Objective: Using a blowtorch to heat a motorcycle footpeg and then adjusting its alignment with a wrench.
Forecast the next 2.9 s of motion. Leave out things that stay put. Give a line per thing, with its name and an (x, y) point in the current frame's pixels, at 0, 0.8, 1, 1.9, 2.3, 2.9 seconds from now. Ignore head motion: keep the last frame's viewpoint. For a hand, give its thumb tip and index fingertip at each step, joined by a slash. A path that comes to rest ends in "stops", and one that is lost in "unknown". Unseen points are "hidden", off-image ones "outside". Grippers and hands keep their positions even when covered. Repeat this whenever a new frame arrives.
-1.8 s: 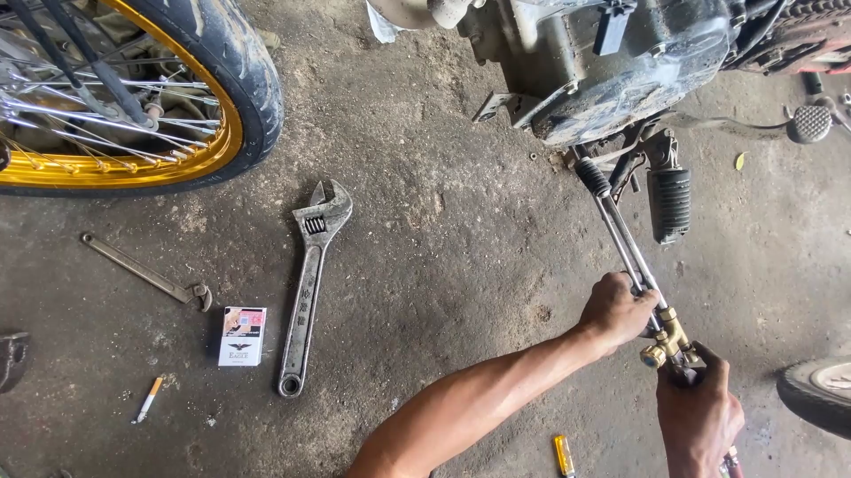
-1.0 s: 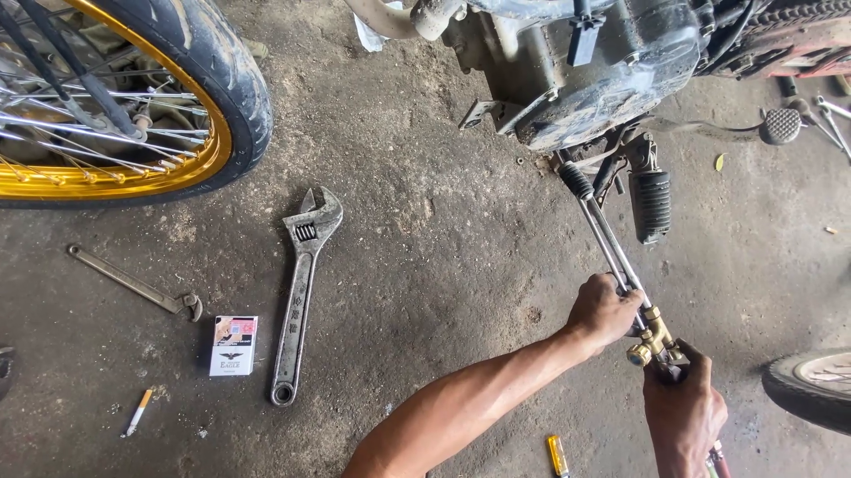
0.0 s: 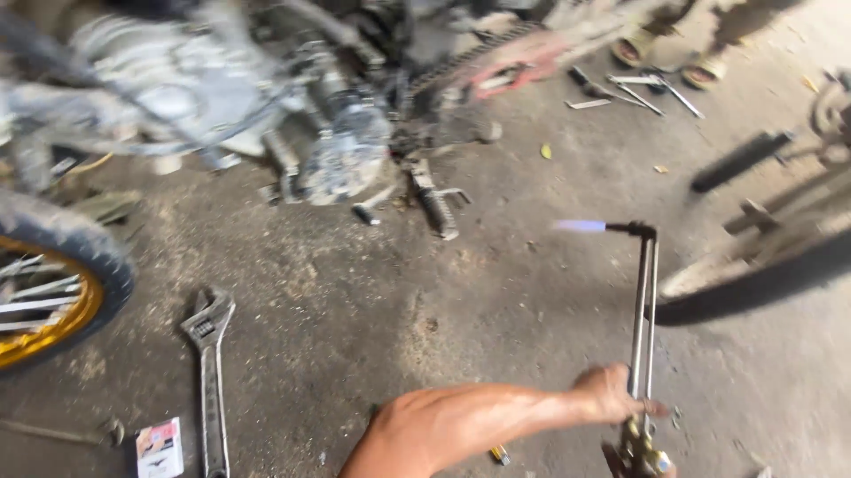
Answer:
brass and steel blowtorch: (642, 348) (643, 305) (655, 300) (604, 307) (611, 323) (588, 315)
large adjustable wrench: (210, 378) (210, 378) (210, 378) (210, 378) (198, 374) (296, 385)
left hand: (668, 416)/(625, 401) (614, 469)/(597, 432) (593, 468)/(594, 447) (369, 445)/(371, 462) (234, 429)/(184, 420) (231, 408)/(214, 409)
right hand: (599, 448)/(624, 431) (615, 367)/(610, 386) (604, 376)/(610, 400) (595, 392)/(596, 383) (606, 373)/(616, 380) (572, 334)/(600, 321)

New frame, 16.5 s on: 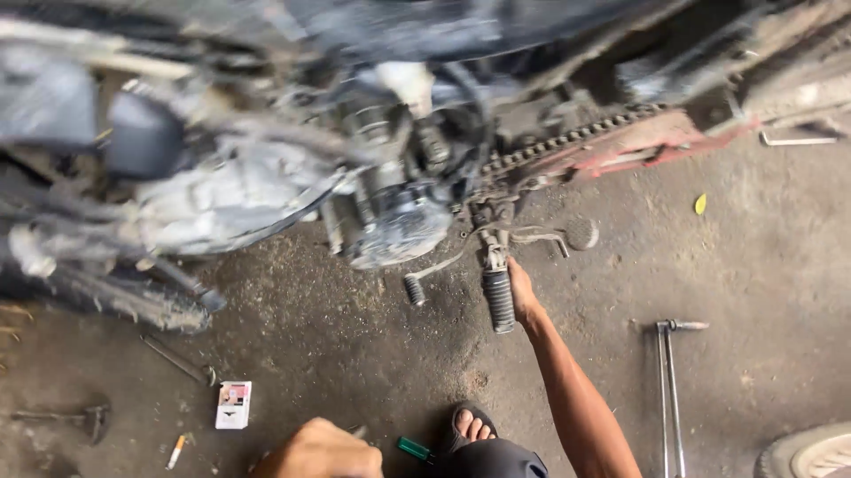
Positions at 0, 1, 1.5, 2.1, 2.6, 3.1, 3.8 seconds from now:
large adjustable wrench: (356, 436) (366, 331) stops
metal motorcycle side stand: (509, 258) (572, 188) (581, 188) (597, 221) (498, 274) stops
left hand: (364, 477)/outside (425, 396)/(427, 363) (426, 369)/(417, 342) (477, 403)/(473, 379) (474, 383)/(474, 372) (460, 386)/(461, 382) (456, 383)/(454, 386)
right hand: (507, 256)/(491, 270) (626, 205)/(618, 194) (651, 207)/(640, 201) (624, 227)/(622, 221) (504, 319)/(502, 312) (482, 325)/(497, 309) (501, 301)/(524, 286)

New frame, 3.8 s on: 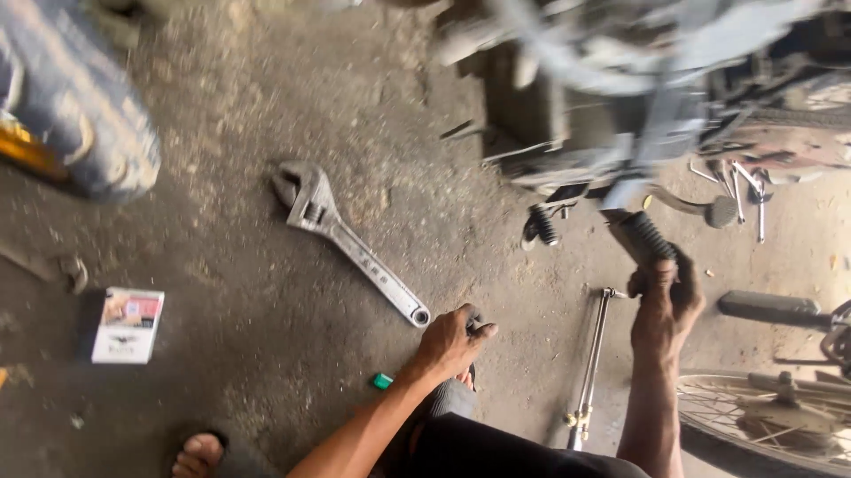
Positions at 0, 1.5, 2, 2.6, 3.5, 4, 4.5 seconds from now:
ribbed rubber footpeg: (644, 242) (613, 247) (616, 255) stops
left hand: (496, 326)/(477, 327) (498, 359)/(483, 355) (555, 316)/(533, 318) (469, 282)/(461, 286) (553, 221)/(552, 239) (562, 232)/(561, 246) (566, 233)/(564, 245)
right hand: (669, 260)/(653, 246) (611, 267)/(590, 255) (635, 273)/(584, 251) (630, 267)/(577, 257) (707, 228)/(710, 210) (703, 236)/(707, 218) (724, 225)/(729, 205)

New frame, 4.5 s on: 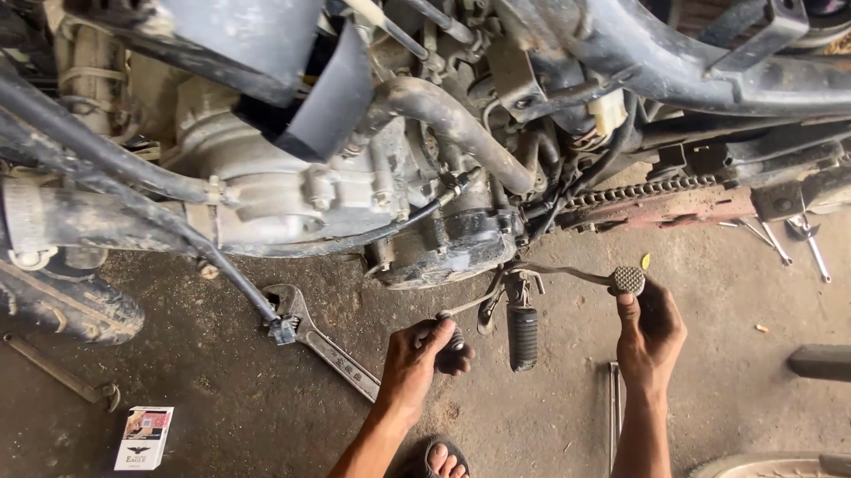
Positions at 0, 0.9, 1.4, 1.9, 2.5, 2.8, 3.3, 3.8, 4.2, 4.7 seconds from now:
left hand: (451, 325)/(463, 334) (452, 321)/(464, 329) (448, 319)/(461, 326) (443, 320)/(457, 324) (440, 319)/(454, 325) (440, 320)/(454, 325) (380, 338)/(396, 349) (329, 360)/(348, 369) (291, 361)/(314, 366) (284, 360)/(305, 364)
right hand: (623, 296)/(632, 273) (617, 298)/(622, 278) (605, 291)/(623, 279) (607, 292)/(626, 284) (608, 290)/(626, 281) (608, 288)/(626, 281) (580, 344)/(549, 331) (539, 351)/(547, 343) (494, 364)/(508, 360) (506, 373)/(507, 365)

